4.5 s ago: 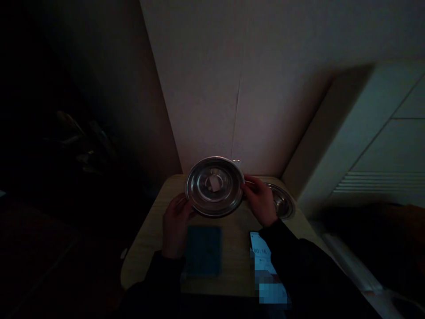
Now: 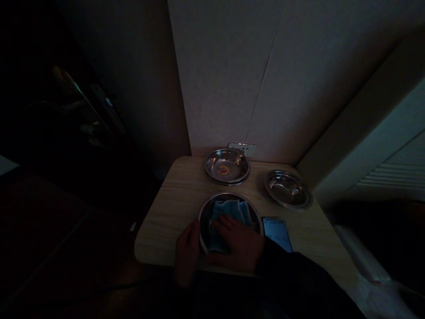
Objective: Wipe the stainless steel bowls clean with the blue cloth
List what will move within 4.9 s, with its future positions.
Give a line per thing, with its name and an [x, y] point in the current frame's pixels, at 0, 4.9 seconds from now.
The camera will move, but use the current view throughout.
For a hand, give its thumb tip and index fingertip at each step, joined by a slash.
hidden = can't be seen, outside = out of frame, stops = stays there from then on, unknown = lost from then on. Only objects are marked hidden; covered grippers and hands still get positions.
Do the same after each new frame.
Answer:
blue cloth: [230, 223] [222, 234]
right hand: [209, 263]/[213, 221] [213, 244]/[208, 242]

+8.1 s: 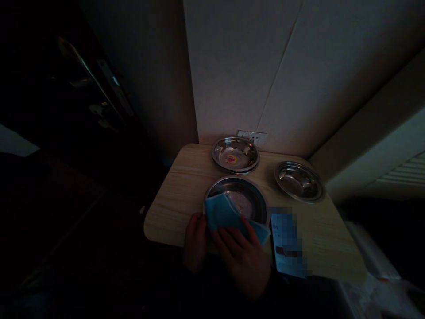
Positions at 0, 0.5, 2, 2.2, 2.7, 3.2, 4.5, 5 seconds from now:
blue cloth: [232, 222] [232, 223] [253, 225] [254, 224] [240, 226] [236, 227] [237, 219] [233, 223]
left hand: [205, 214]/[208, 219] [206, 215]/[208, 219] [208, 217]/[210, 221] [208, 219]/[210, 222] [211, 220]/[211, 224] [207, 217]/[207, 221] [209, 218]/[210, 220] unknown
right hand: [220, 244]/[211, 234] [217, 245]/[208, 232] [256, 252]/[244, 241] [262, 255]/[249, 240] [235, 255]/[224, 243] [230, 257]/[221, 247] [225, 235]/[220, 233] [216, 236]/[207, 226]

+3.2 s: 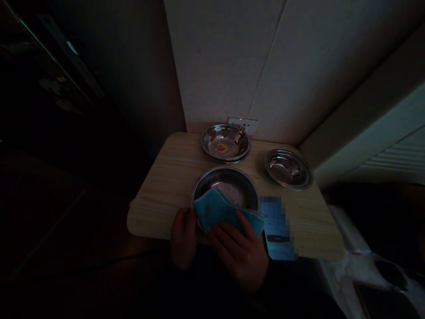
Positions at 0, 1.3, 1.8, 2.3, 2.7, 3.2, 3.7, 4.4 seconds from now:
stainless steel bowl: [224, 201] [227, 206] [227, 206] [228, 206] [231, 208] [229, 209] [231, 210] [220, 201]
blue cloth: [224, 218] [226, 209] [222, 214] [229, 220] [238, 222] [239, 221] [236, 223] [215, 212]
right hand: [217, 248]/[208, 238] [213, 226]/[208, 224] [204, 228]/[194, 218] [214, 239]/[209, 235] [225, 245]/[219, 236] [238, 249]/[228, 239] [229, 248]/[220, 239] [206, 222]/[201, 217]

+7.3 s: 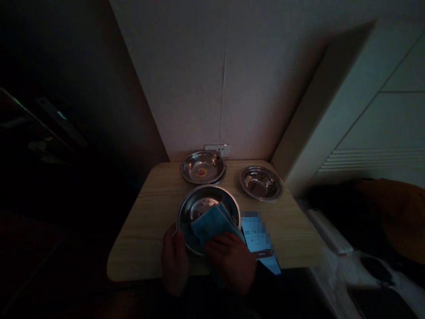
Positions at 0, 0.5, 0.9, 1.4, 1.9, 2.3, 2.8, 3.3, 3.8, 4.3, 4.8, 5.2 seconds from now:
blue cloth: [218, 232] [216, 231] [202, 231] [206, 230] [217, 229] [204, 230] [203, 232] [215, 231] [209, 234] [209, 233] [209, 237] [210, 237]
right hand: [206, 258]/[200, 252] [209, 253]/[201, 248] [186, 247]/[182, 239] [188, 247]/[186, 239] [207, 249]/[202, 246] [189, 249]/[186, 241] [188, 249]/[185, 240] [210, 253]/[203, 246] [199, 257]/[191, 249] [201, 257]/[193, 249] [200, 260]/[194, 252] [202, 259]/[195, 253]

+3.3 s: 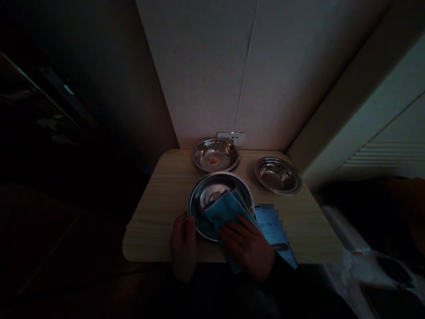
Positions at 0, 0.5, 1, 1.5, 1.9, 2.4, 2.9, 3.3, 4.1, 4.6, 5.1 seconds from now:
blue cloth: [230, 221] [223, 223] [224, 222] [223, 226] [225, 227] [219, 226] [224, 224] [227, 222] [223, 223] [230, 221] [222, 223]
left hand: [192, 215]/[192, 213] [195, 222]/[194, 215] [189, 216]/[190, 210] [189, 215]/[190, 212] [190, 222]/[192, 218] [192, 225]/[194, 222] [193, 223]/[195, 220] [189, 222]/[192, 219] stops
right hand: [225, 242]/[216, 235] [213, 245]/[205, 236] [216, 245]/[207, 236] [215, 248]/[208, 239] [216, 247]/[209, 240] [204, 241]/[199, 230] [211, 240]/[205, 231] [220, 243]/[213, 236] [211, 240]/[205, 234] [223, 243]/[215, 238] [212, 243]/[205, 233]

